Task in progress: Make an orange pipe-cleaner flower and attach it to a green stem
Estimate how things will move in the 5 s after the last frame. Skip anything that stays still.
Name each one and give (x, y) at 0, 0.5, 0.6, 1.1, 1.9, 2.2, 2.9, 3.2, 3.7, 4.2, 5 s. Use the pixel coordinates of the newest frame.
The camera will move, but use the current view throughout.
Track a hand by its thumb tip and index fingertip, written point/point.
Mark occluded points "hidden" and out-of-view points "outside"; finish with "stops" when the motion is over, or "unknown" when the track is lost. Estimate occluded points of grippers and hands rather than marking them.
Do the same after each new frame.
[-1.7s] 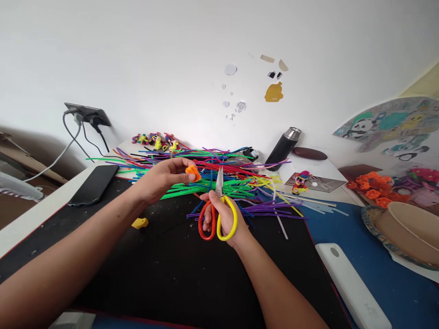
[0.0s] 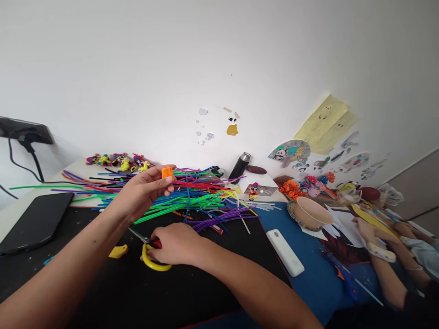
scissors with red and yellow handles: (150, 251) (149, 259) (149, 260) (155, 259) stops
orange pipe-cleaner flower: (167, 174) (172, 178) (175, 180) (180, 183) (180, 193) (181, 198) (183, 204) (182, 206) (181, 206) (181, 209) (179, 210)
left hand: (177, 178)/(176, 168) (181, 184)/(180, 177) (183, 185)/(182, 181) (188, 190)/(185, 189) (188, 195)/(182, 191) (191, 200)/(184, 192) (193, 204)/(188, 201) (192, 203)/(188, 195) (192, 203)/(187, 194) (191, 207)/(189, 197) (189, 209)/(189, 197)
right hand: (144, 256)/(152, 245) (141, 271)/(154, 251) (141, 269)/(155, 252) (161, 244)/(161, 247) (187, 203)/(188, 194) (176, 215)/(182, 194) (177, 213)/(180, 196) (176, 214)/(180, 199) (174, 218)/(179, 199) (174, 217)/(178, 204) (175, 219)/(176, 205)

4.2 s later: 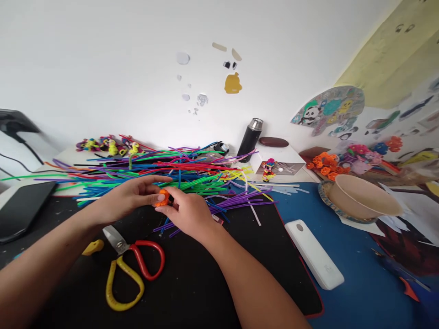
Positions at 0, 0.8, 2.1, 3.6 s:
orange pipe-cleaner flower: (162, 198) (160, 200) (163, 195) (194, 171)
left hand: (169, 197)/(175, 182) (166, 200)/(175, 182) (166, 200)/(176, 182) (162, 196)/(169, 196)
right hand: (153, 208)/(161, 191) (156, 211)/(160, 192) (152, 212)/(158, 191) (185, 171)/(190, 169)

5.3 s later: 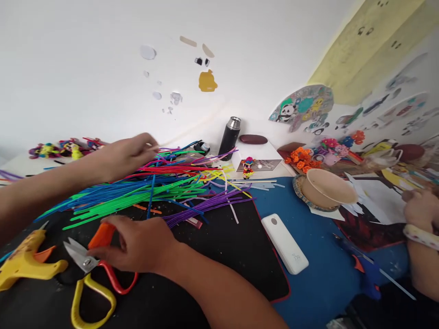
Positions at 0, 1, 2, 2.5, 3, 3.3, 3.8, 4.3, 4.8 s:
orange pipe-cleaner flower: (102, 238) (105, 249) (101, 248) (104, 248) (107, 248) (108, 248) (109, 248) (104, 244) (99, 252)
cream pipe cleaner: (192, 127) (254, 186) (207, 152) (178, 158) (134, 166) (114, 173) (94, 176) (89, 176) (100, 172)
white pipe cleaner: hidden hidden (210, 146) (184, 156) (145, 170) (121, 177) (106, 178) (107, 175) (121, 173)
left hand: (160, 153)/(157, 153) (226, 165)/(225, 167) (190, 154)/(184, 155) unknown
right hand: (84, 254)/(104, 218) (73, 266)/(90, 223) (79, 275)/(104, 242) (85, 270)/(105, 234) (91, 269)/(106, 235) (98, 267)/(106, 235) (100, 266)/(106, 234) (86, 264)/(100, 225) (84, 270)/(99, 238)

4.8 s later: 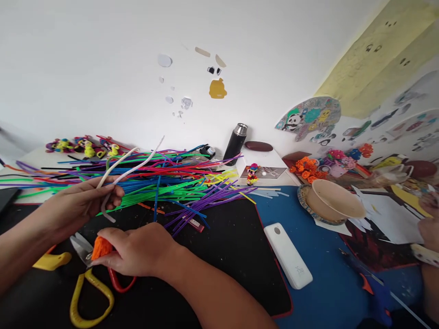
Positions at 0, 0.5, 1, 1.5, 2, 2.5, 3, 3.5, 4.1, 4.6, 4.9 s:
orange pipe-cleaner flower: (102, 248) (101, 249) (101, 249) (105, 248) (106, 249) (106, 249) (107, 251) (114, 248) (110, 250) (106, 251) (106, 252)
cream pipe cleaner: (111, 168) (128, 170) (124, 165) (110, 158) (139, 136) (62, 137) outside outside (6, 190) (38, 186) (38, 186)
white pipe cleaner: (130, 171) (143, 174) (146, 171) (149, 171) (169, 154) (183, 141) (171, 158) stops
left hand: (121, 189)/(119, 187) (128, 186)/(130, 180) (127, 180)/(128, 178) (127, 178)/(124, 183) (158, 158)/(152, 166) (173, 146)/(174, 150) (46, 162)/(41, 169) (7, 198)/(2, 213) (87, 178)/(89, 170) (151, 214)/(164, 179) (147, 191)/(160, 178)
right hand: (85, 265)/(103, 234) (84, 268)/(103, 236) (85, 267)/(100, 232) (87, 268)/(103, 234) (88, 268)/(105, 234) (89, 267)/(107, 234) (93, 270)/(103, 237) (104, 265)/(108, 233) (99, 268)/(105, 236) (91, 269)/(105, 237) (91, 271)/(106, 239)

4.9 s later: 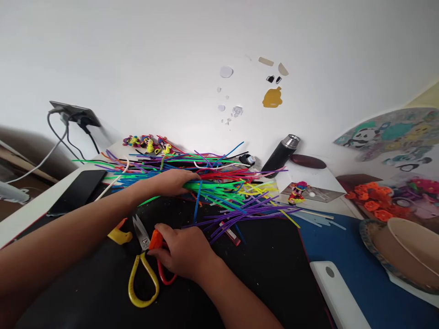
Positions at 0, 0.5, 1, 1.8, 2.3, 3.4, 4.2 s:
bunch of multicolored pipe cleaners: (189, 181) (193, 164) (190, 172) (192, 177) (190, 177) (192, 181) (184, 183)
left hand: (189, 190)/(201, 180) (197, 165)/(196, 163) (202, 166)/(198, 167) (199, 200)/(206, 189) (196, 170)/(200, 158) (198, 179)/(202, 172) (192, 204)/(208, 195)
right hand: (144, 254)/(156, 228) (144, 255)/(157, 229) (144, 255)/(157, 230) (142, 256)/(158, 233) (142, 257)/(159, 237) (140, 255)/(159, 239) (141, 260)/(160, 241)

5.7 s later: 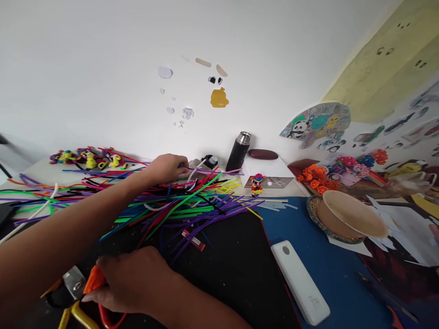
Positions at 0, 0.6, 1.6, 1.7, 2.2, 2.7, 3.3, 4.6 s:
purple pipe cleaner: (209, 172) (194, 165) (158, 176) (153, 177) (151, 155) (170, 176) hidden hidden
left hand: (186, 169)/(186, 170) (178, 157)/(179, 159) (128, 175)/(132, 173) (123, 175)/(127, 175) (114, 184)/(112, 184) (146, 182)/(142, 184) (196, 183)/(196, 185) (211, 179)/(205, 181)

